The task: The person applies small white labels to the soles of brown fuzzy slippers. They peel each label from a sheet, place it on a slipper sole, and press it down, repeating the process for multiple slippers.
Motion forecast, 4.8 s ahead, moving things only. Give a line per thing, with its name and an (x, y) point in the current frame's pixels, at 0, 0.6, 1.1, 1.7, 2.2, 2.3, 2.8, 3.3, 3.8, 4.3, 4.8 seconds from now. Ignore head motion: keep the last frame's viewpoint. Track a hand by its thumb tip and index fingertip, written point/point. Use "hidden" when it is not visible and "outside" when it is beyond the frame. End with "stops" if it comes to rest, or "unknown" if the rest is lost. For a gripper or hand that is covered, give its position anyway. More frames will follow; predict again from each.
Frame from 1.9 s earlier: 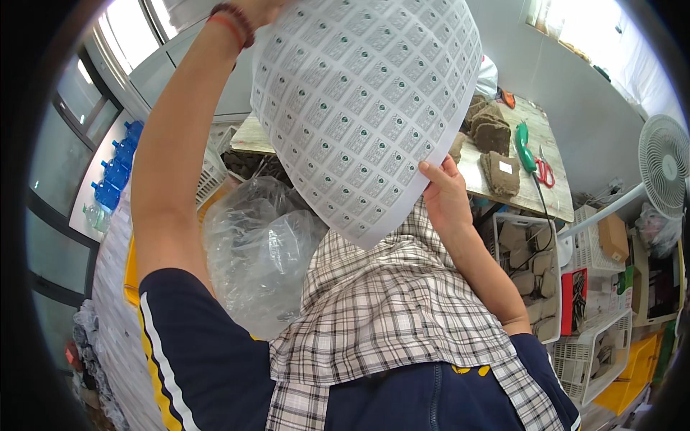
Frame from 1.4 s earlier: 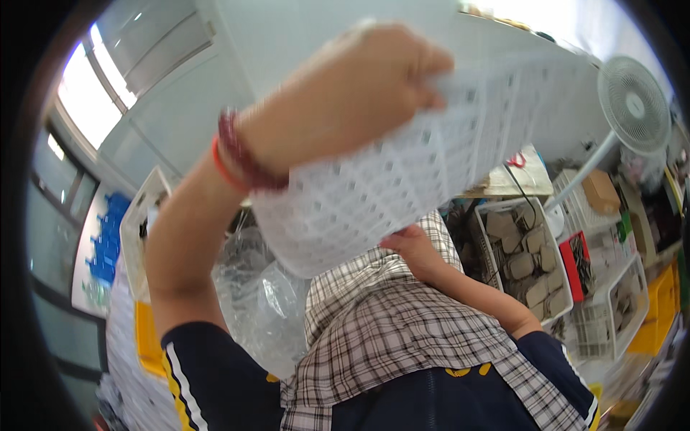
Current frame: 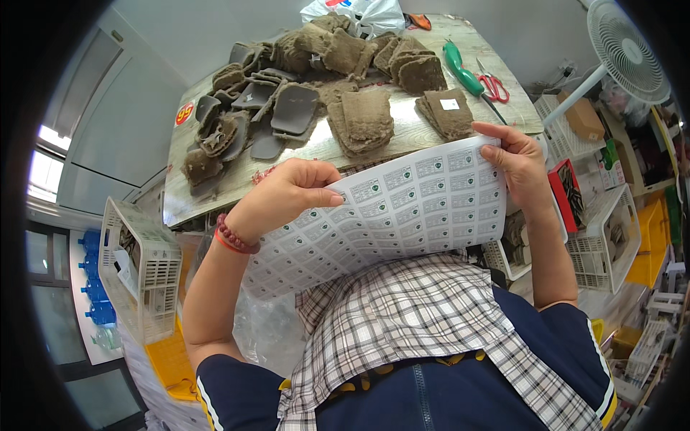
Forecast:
sheet of white labels: (379, 218) (385, 223) (396, 228) (385, 238) (388, 236) (391, 235) (399, 238) (357, 249) (332, 256) (317, 258) (309, 267)
left hand: (343, 201)/(348, 197) (357, 203)/(369, 186) (360, 233)/(362, 227) (379, 231)/(365, 244) (384, 239)/(376, 233) (391, 220)/(397, 196) (396, 233)/(398, 225) (338, 238)/(340, 233) (305, 257)/(312, 236) (268, 258)/(276, 240) (261, 261)/(261, 262)
right hand: (481, 150)/(474, 125) (486, 158)/(479, 146) (499, 175)/(505, 172) (454, 227)/(453, 198) (448, 225)/(459, 213) (449, 223)/(460, 214) (421, 231)/(432, 223) (430, 214)/(437, 209) (388, 228)/(395, 222) (396, 227)/(401, 221) (395, 232)/(400, 227)

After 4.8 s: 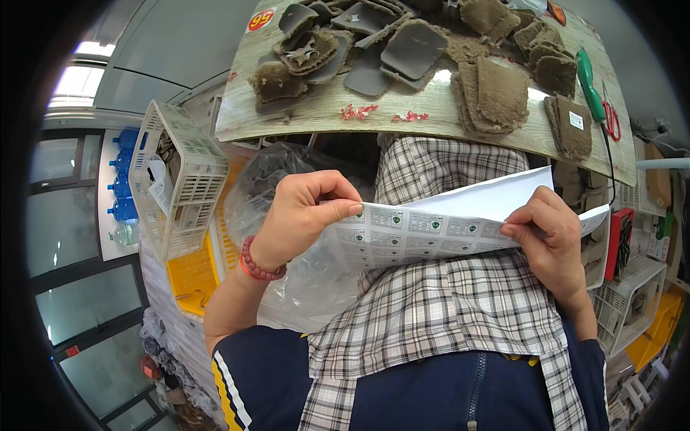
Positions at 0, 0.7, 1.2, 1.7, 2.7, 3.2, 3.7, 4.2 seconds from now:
sheet of white labels: (415, 232) (430, 220) (439, 222) (480, 215) (481, 206) (474, 194) (454, 170) (452, 169)
left hand: (359, 209)/(357, 209) (363, 165)/(366, 160) (398, 188)/(397, 189) (442, 192)/(452, 180) (364, 180)/(360, 186) (392, 156)/(395, 154) (489, 145)/(485, 143) (495, 141)/(493, 137)
right hand: (508, 226)/(517, 224) (504, 213)/(512, 210) (504, 207)/(510, 204) (480, 194)/(492, 191) (526, 224)/(525, 224) (525, 198)/(532, 202) (531, 157)/(526, 156) (539, 148)/(534, 141)

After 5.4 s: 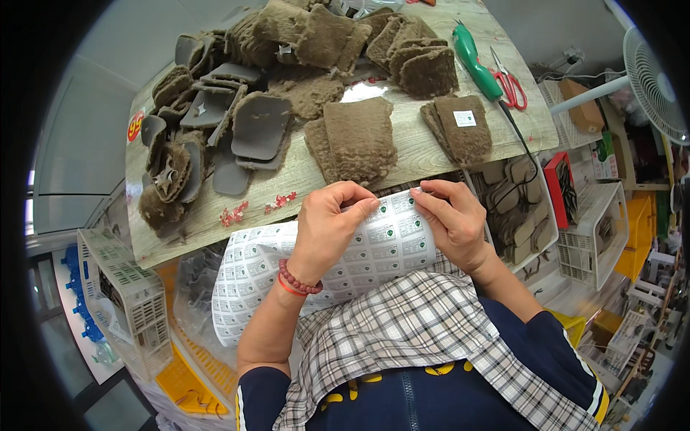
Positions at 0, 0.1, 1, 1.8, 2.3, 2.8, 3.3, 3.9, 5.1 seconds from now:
sheet of white labels: (329, 262) (328, 261) (305, 253) (299, 248) (299, 250) (302, 250) (303, 254) (310, 264) (306, 269)
brown fuzzy slipper sole: (359, 137) (359, 137) (359, 137) (359, 137) (359, 137) (359, 137) (358, 139) (465, 115) (472, 116)
small white label: (402, 201) (402, 201) (412, 160) (368, 139) (367, 139) (365, 142) (360, 138) (469, 105) (474, 107)
left hand: (373, 202)/(372, 204) (373, 202)/(372, 204) (373, 199)/(369, 197) (370, 194)/(367, 189) (368, 193)/(364, 189) (367, 195)/(364, 191) (370, 196)/(365, 193) (346, 197)/(344, 197) (334, 205)/(335, 204)
right hand: (422, 206)/(420, 192) (422, 205)/(419, 194) (433, 147)/(433, 146) (381, 125)/(383, 126) (380, 128)/(384, 128) (379, 133)/(385, 105) (366, 135)/(382, 127) (472, 103)/(479, 84) (388, 218)/(390, 216)

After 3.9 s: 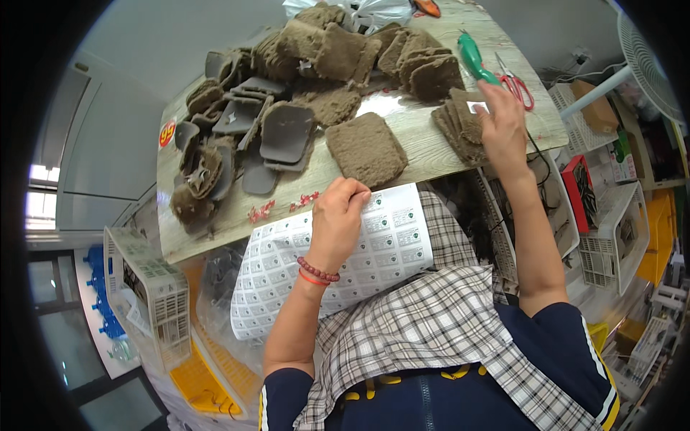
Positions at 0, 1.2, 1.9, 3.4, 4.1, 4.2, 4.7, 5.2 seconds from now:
sheet of white labels: (329, 256) (325, 262) (316, 253) (315, 256) (317, 263) stops
brown fuzzy slipper sole: (367, 149) (367, 149) (367, 149) (367, 149) (367, 154) (365, 154) (365, 155) (430, 112)
small white label: hidden (387, 214) (372, 152) (368, 150) (363, 148) (361, 148) (362, 149) (436, 106)
right hand: (477, 104)/(482, 85) (402, 213)/(403, 210) (378, 136)/(382, 138) (377, 135)/(383, 121) (376, 126)/(381, 116) (371, 125)/(377, 117) (375, 135)/(372, 121) (453, 84)/(452, 83)

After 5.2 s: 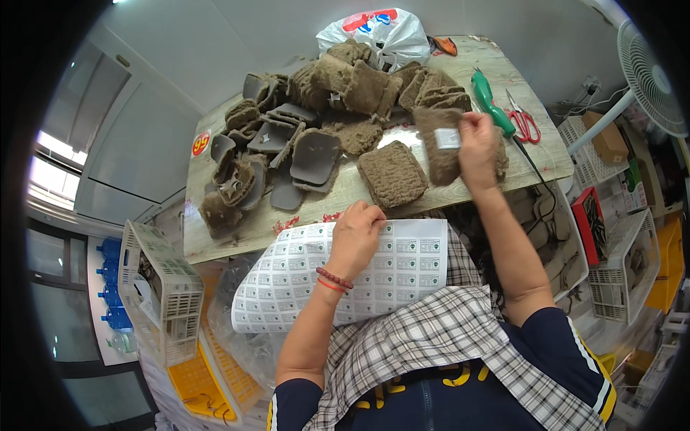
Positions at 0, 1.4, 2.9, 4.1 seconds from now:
sheet of white labels: (336, 273) (356, 271) (355, 259) (353, 262)
brown fuzzy slipper sole: (442, 143) (486, 151) stops
small white label: (447, 138) (486, 144) stops
small white label: hidden (411, 218) (398, 173) (395, 171)
left hand: (380, 223)/(379, 222) (379, 212)/(378, 212) (392, 208)/(392, 208) (393, 208)/(393, 209)
right hand: (462, 119)/(462, 117) (425, 218)/(427, 217) (402, 162)/(406, 160) (397, 167)/(412, 142)

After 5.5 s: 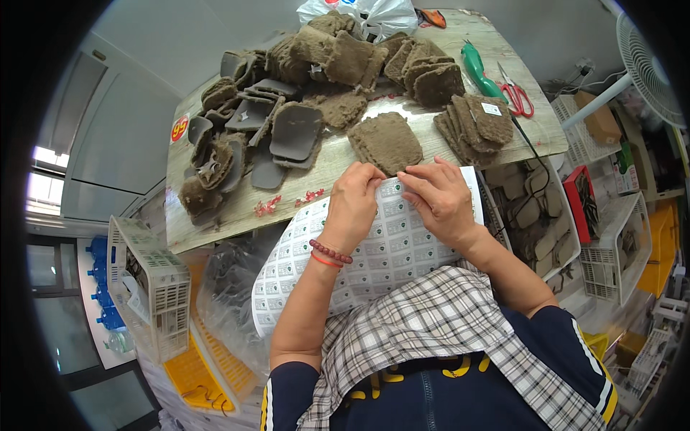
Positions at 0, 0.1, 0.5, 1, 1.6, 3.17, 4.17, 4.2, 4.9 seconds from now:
sheet of white labels: (361, 250) (362, 250) (362, 248) (361, 244) (359, 235) stops
small white label: (390, 187) (394, 188) (394, 187) (406, 190) (394, 140) stops
right hand: (409, 193)/(405, 176) (411, 191)/(408, 173) (411, 191)/(410, 182) (423, 189)/(426, 186) (397, 128)/(400, 129) (394, 136)/(400, 108) (396, 135)/(398, 130) (396, 134)/(398, 131) (395, 129)/(397, 130)

